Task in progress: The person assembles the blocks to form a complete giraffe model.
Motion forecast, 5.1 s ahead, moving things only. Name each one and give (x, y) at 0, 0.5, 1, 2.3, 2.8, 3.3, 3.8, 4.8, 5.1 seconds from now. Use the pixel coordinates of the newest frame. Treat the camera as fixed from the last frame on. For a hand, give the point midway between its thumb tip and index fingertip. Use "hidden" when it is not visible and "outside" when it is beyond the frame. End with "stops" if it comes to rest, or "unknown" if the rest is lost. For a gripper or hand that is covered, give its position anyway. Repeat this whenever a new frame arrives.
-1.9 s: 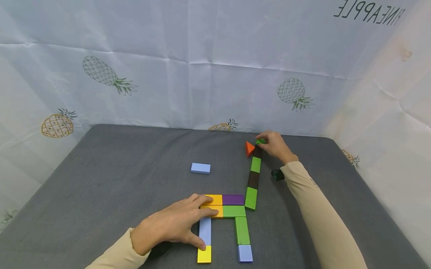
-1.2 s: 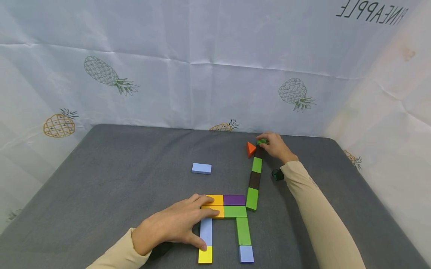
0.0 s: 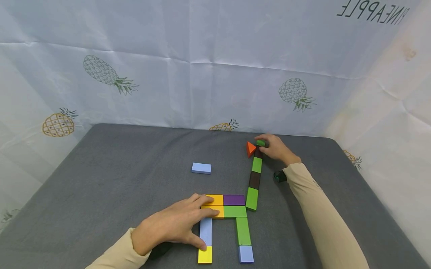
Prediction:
orange triangular block: (251, 149) (250, 149) (248, 149) (255, 140) (261, 141) (269, 142) (273, 144) stops
right hand: (258, 144) (250, 145) (245, 149) (253, 141) (260, 142) (268, 143) (272, 145) stops

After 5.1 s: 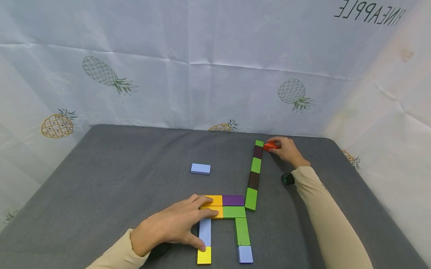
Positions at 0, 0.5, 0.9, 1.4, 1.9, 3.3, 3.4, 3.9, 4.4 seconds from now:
left hand: (212, 235) (212, 235) (212, 235) (212, 235) (212, 235) (212, 235) (212, 235) (214, 227) (207, 196)
right hand: (270, 146) (270, 146) (270, 146) (269, 149) (265, 156) (237, 211) (236, 214) (236, 217) (235, 217)

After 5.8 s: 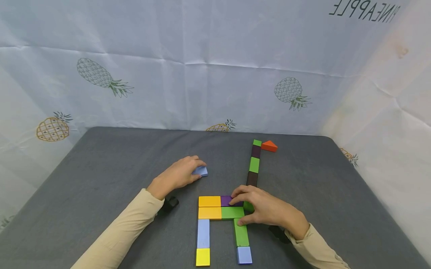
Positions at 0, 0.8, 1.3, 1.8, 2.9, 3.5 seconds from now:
light blue rectangular block: (199, 171) (195, 181) (190, 189) (187, 194) (186, 208) (187, 207)
left hand: (202, 173) (199, 183) (194, 190) (190, 198) (191, 209) (191, 210)

